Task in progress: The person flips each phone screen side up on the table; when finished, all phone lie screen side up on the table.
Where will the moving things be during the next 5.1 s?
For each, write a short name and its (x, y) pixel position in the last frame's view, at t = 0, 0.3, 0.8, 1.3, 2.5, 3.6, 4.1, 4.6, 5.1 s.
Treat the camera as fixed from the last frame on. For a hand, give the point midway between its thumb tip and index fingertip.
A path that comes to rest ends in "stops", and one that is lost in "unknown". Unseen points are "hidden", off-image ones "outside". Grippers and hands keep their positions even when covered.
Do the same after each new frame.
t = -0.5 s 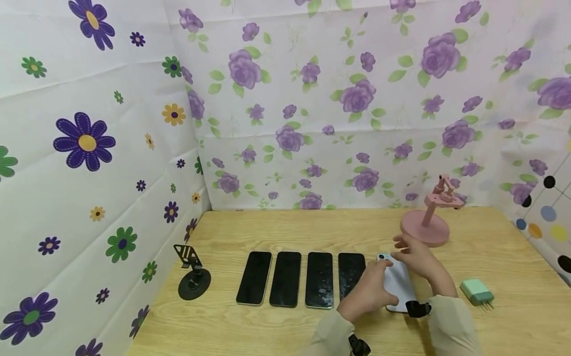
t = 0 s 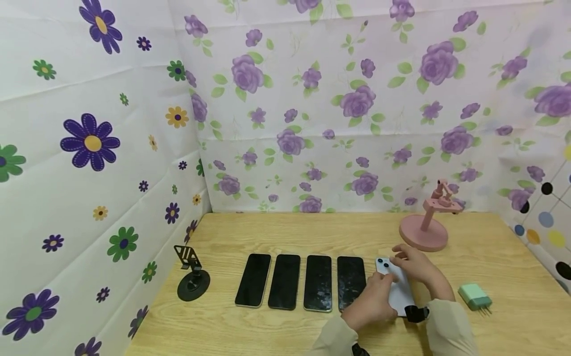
light blue smartphone: (395, 287) (396, 287) (395, 286) (398, 287) (395, 283) (383, 280) (383, 280) (391, 283) (391, 286)
left hand: (392, 294) (391, 295) (389, 299) (387, 299) (387, 275) (382, 272) (380, 272) (380, 283) (376, 277)
right hand: (385, 252) (385, 252) (384, 253) (389, 253) (387, 246) (377, 255) (371, 260) (384, 264) (387, 267)

